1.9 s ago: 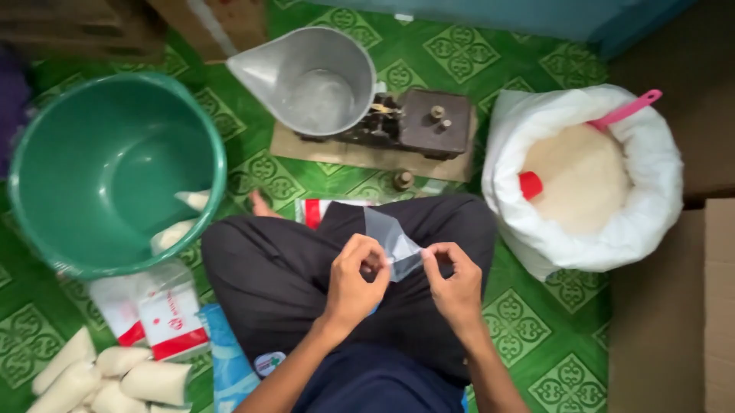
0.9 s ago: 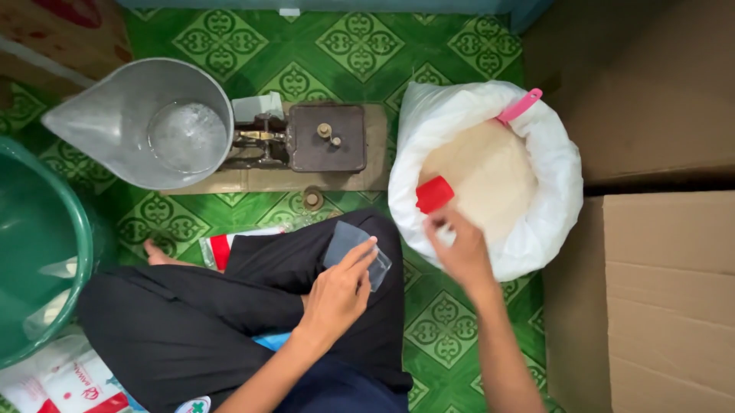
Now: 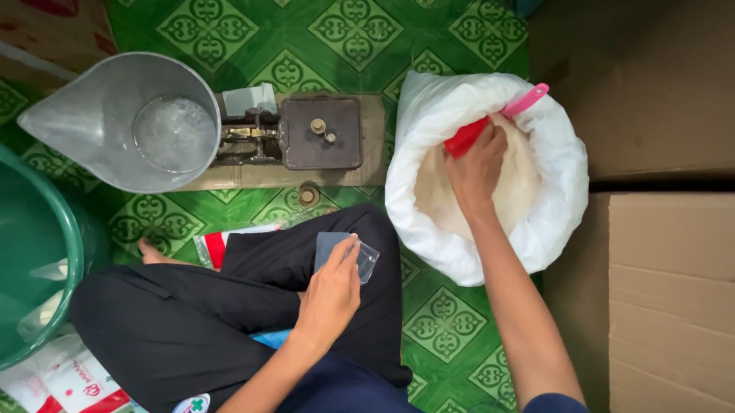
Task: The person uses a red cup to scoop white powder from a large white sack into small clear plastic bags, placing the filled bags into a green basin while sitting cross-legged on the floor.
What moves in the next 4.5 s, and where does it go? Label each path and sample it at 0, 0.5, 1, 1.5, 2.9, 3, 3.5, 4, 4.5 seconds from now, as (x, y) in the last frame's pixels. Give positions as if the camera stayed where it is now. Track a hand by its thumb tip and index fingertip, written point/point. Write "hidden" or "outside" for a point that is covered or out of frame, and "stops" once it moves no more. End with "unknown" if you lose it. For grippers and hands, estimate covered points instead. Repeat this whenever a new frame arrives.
red plastic cup: (465, 138) (441, 167) (488, 194) (515, 205) (512, 218) (513, 217) (537, 193) (441, 179) (458, 188)
small clear plastic bag: (349, 257) (360, 257) (392, 222) (407, 211) (456, 208) (456, 208) (429, 216) (391, 257) (395, 263)
left hand: (355, 267)/(358, 244) (358, 265)/(364, 239) (406, 235)/(419, 208) (438, 217)/(447, 189) (464, 223)/(469, 189) (463, 225)/(468, 189) (437, 233)/(444, 194) (379, 272)/(389, 229) (385, 273)/(393, 237)
right hand: (448, 145)/(490, 123) (417, 184)/(450, 154) (487, 197)/(516, 186) (505, 214)/(557, 186) (468, 232)/(559, 202) (469, 232)/(560, 201) (532, 196)/(576, 184) (438, 200)/(458, 163) (455, 193)/(464, 180)

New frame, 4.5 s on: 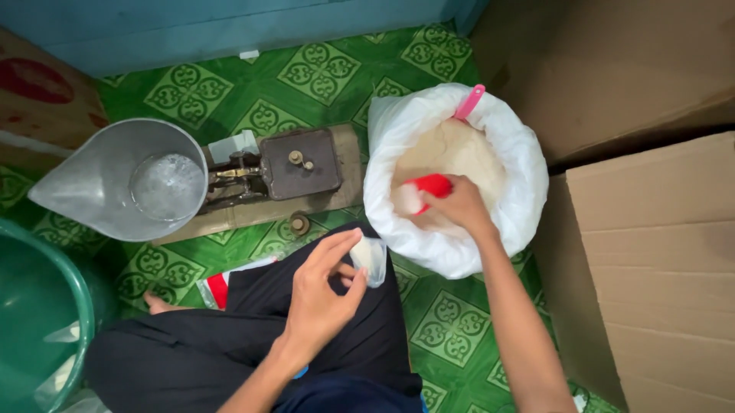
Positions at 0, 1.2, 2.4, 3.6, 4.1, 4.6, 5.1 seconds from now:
red plastic cup: (426, 190) (474, 182) (465, 178) hidden (448, 186) (485, 178) (465, 182)
small clear plastic bag: (369, 259) (423, 192) (422, 194) (405, 195) (409, 193) (420, 194) (421, 195)
left hand: (362, 270)/(363, 237) (426, 207)/(424, 173) (429, 208)/(427, 174) (402, 215)/(401, 177) (411, 214)/(409, 171) (423, 214)/(418, 173) (429, 216)/(424, 173)
right hand: (423, 195)/(431, 183) (443, 205)/(508, 159) (432, 204)/(500, 157) (405, 213)/(416, 187) (443, 190)/(471, 176) (476, 183)/(520, 163) (436, 203)/(498, 164)

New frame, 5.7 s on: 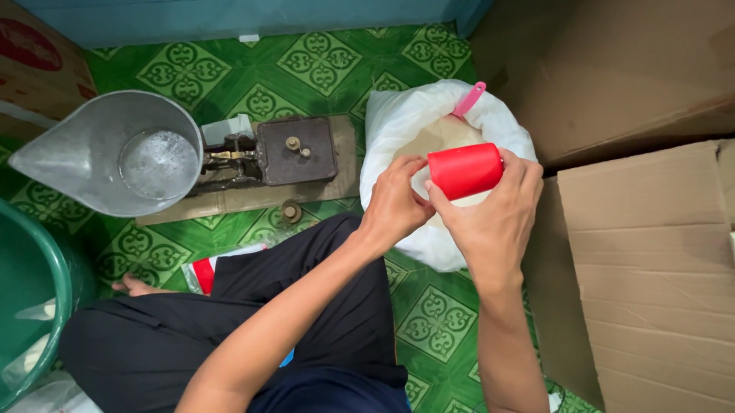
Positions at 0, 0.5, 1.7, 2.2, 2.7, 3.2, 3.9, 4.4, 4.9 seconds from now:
red plastic cup: (465, 171) (473, 168) (408, 189) stops
small clear plastic bag: (420, 184) (423, 183) (203, 243) (83, 286) (107, 293) (247, 258) (307, 236) (258, 234) (142, 192)
left hand: (429, 205)/(426, 163) (428, 202)/(425, 161) (198, 279)/(179, 224) (74, 327)/(41, 272) (87, 333)/(57, 285) (239, 292)/(230, 243) (300, 264)/(296, 217) (247, 263)/(247, 216) (103, 225)/(126, 214)
right hand: (428, 189)/(499, 152) (443, 178)/(510, 153) (355, 192)/(368, 161) (99, 258)/(154, 263) (100, 294)/(129, 292) (263, 262)/(272, 267) (426, 205)/(474, 164) (255, 236)/(257, 203) (145, 172)/(147, 174)

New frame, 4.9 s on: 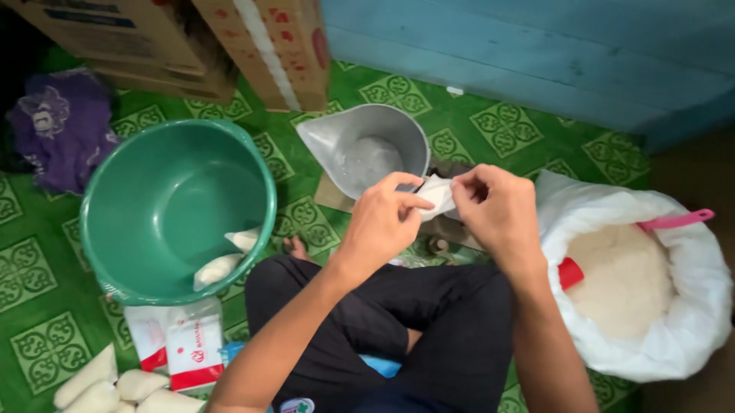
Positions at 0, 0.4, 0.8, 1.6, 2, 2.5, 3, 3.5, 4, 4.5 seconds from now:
red plastic cup: (568, 273) (568, 273) (568, 273) (568, 273) (568, 273) (568, 273) (568, 273) (559, 270) (581, 245) (616, 266)
small clear plastic bag: (435, 197) (397, 161) (399, 166) (411, 174) (408, 176) (399, 176) stops
left hand: (414, 213)/(430, 211) (393, 155)/(390, 145) (386, 171)/(395, 151) (403, 182)/(407, 163) (405, 184)/(407, 162) (407, 205)/(396, 174) (356, 308)/(354, 283) (374, 329)/(369, 308) (351, 332)/(341, 317) (359, 336)/(355, 314)
right hand: (457, 187)/(459, 189) (414, 155)/(415, 153) (416, 166)/(416, 163) (413, 169)/(423, 159) (417, 166)/(417, 168) (455, 177)/(461, 168) (608, 269)/(604, 268) (544, 280)/(574, 263) (562, 259)/(611, 236) (610, 275)/(615, 269)

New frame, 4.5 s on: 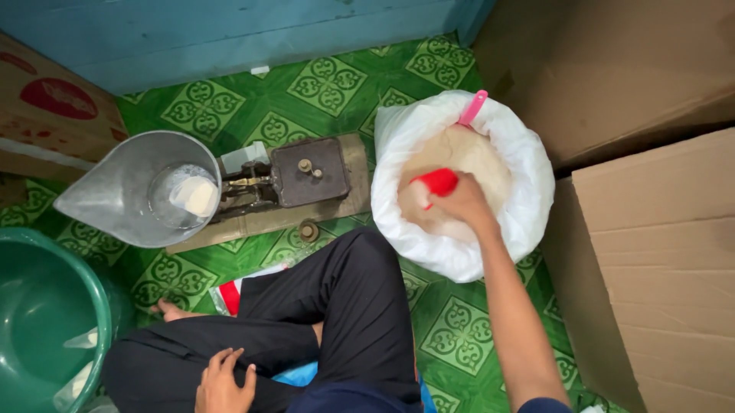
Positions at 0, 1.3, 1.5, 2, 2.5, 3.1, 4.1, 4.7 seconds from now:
red plastic cup: (434, 186) (292, 172) (218, 174) (156, 183) (131, 192) (130, 192) (123, 194) (121, 194)
left hand: (251, 369)/(241, 349) (259, 329)/(255, 328) (257, 329)/(253, 328) (252, 329)/(249, 331) stops
right hand: (430, 198)/(439, 187) (298, 185)/(321, 150) (222, 192)/(246, 146) (166, 209)/(177, 153) (151, 214)/(145, 165) (151, 216)/(144, 167) (147, 216)/(133, 170) (146, 216)/(131, 171)

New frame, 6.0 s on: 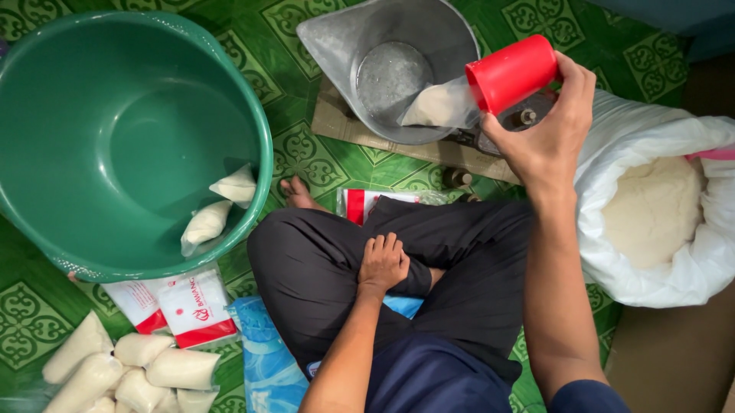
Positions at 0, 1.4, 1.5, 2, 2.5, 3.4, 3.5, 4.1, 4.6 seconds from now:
red plastic cup: (511, 75) (686, 216) (678, 214) (617, 203) (681, 207) (718, 212) (721, 196) (589, 86) (529, 66)
left hand: (402, 251)/(396, 249) (416, 249)/(411, 246) (416, 248)/(412, 246) (417, 248)/(412, 245) (416, 248)/(411, 245) (412, 248)/(407, 246) (408, 250)/(403, 246) (402, 254)/(399, 247) (401, 256)/(399, 246)
right hand: (489, 108)/(551, 56) (659, 230)/(713, 219) (654, 235)/(710, 211) (596, 212)/(626, 198) (685, 219)/(690, 209) (723, 228)/outside (726, 214)/outside (575, 118)/(637, 67) (508, 107)/(575, 48)

